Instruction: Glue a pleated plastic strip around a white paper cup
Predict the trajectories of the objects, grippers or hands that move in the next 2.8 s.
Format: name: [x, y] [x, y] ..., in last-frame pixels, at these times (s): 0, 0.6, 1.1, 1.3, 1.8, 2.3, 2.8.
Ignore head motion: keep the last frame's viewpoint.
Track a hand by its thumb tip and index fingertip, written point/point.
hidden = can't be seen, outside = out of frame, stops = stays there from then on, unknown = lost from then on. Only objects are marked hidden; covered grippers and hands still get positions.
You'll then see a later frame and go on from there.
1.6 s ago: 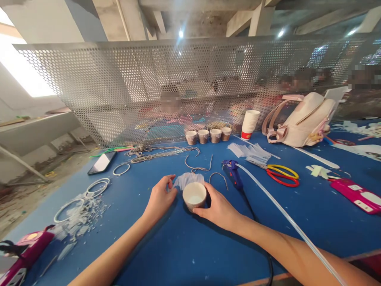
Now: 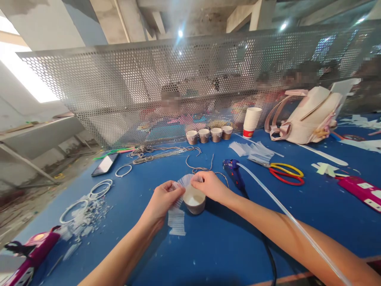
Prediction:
right hand: [193, 183]/[191, 186] [192, 186]/[190, 187] [195, 175]/[198, 185] [196, 178]/[197, 179] [198, 180]/[193, 186] [196, 181]/[192, 182] [223, 204]/[215, 202]

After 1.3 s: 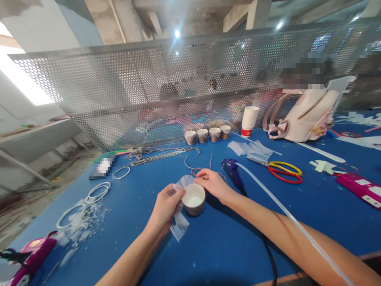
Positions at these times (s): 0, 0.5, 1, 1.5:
right hand: [195, 179]/[196, 179] [197, 180]/[192, 187] [194, 182]/[191, 183] [222, 205]/[214, 203]

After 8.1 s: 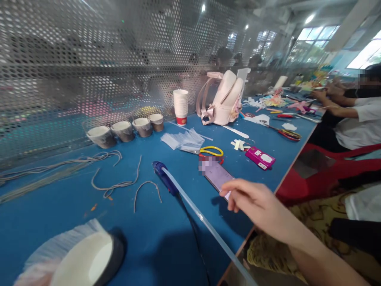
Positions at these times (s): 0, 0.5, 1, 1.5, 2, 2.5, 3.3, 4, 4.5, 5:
short white paper cup: [88, 261] [88, 261] [88, 261] [88, 261] [88, 261] [94, 271] [98, 268] [96, 268] [100, 266] [100, 266]
pleated translucent plastic strip: hidden hidden outside outside outside [44, 284] [58, 260] [51, 277] [49, 285] [52, 282]
blue hot glue gun: [166, 176] [166, 183] [151, 208] [112, 277] [119, 283] outside outside outside outside outside
right hand: [236, 193]/[225, 193] [173, 200]/[175, 173] unknown

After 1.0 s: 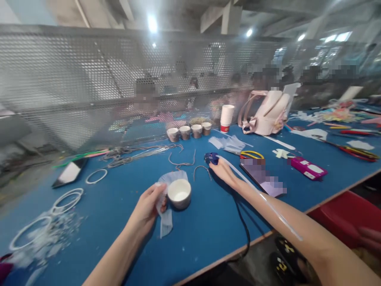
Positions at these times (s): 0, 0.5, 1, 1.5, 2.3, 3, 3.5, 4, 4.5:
pleated translucent plastic strip: [163, 191] [160, 195] [163, 195] [165, 187] [167, 182] [166, 186] [165, 189] stops
blue hot glue gun: [214, 167] [208, 175] [206, 185] [202, 186] [196, 185] [188, 198] stops
left hand: [169, 185]/[165, 193] [166, 186]/[162, 187] [169, 183]/[175, 181] [163, 196]/[176, 183] [171, 184]/[173, 183] [173, 181]/[176, 180] stops

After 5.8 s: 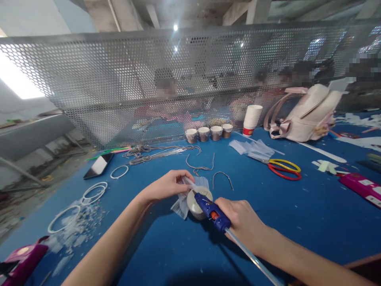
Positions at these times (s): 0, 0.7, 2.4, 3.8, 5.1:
blue hot glue gun: [212, 211] [212, 210] [242, 171] [249, 176] [249, 176]
left hand: [192, 190]/[194, 186] [192, 189]/[194, 185] [192, 193]/[190, 187] [192, 196]/[187, 188] [194, 195]/[189, 202]
right hand: [222, 216]/[221, 219] [223, 214]/[221, 217] [239, 175]/[237, 171] [209, 194]/[207, 191] [201, 193]/[197, 185]

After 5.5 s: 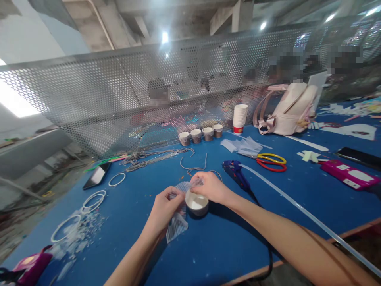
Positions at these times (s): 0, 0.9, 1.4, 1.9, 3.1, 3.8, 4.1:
left hand: [186, 194]/[183, 199] [187, 193]/[183, 198] [187, 192]/[184, 198] [182, 191]/[180, 196] [183, 194]/[181, 196] [180, 200]/[182, 195] [185, 194]/[184, 197]
right hand: [193, 190]/[192, 187] [191, 192]/[192, 187] [194, 196]/[192, 182] [202, 191]/[201, 184] [198, 191]/[197, 181] [199, 212]/[202, 217] [194, 215]/[198, 219]

